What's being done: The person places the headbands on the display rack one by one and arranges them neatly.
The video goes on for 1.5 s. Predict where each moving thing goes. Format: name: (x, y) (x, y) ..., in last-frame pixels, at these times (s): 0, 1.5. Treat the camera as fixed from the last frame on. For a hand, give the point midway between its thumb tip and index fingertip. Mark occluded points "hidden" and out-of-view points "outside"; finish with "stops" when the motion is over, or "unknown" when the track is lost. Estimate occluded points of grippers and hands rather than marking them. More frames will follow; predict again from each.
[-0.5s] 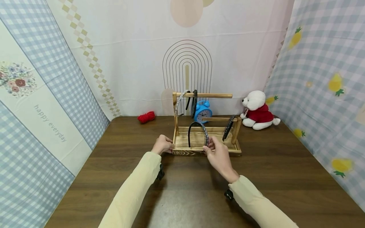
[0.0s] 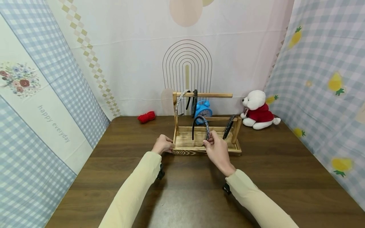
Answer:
black headband with silver beads: (202, 120) (220, 120)
right hand: (206, 139) (218, 135)

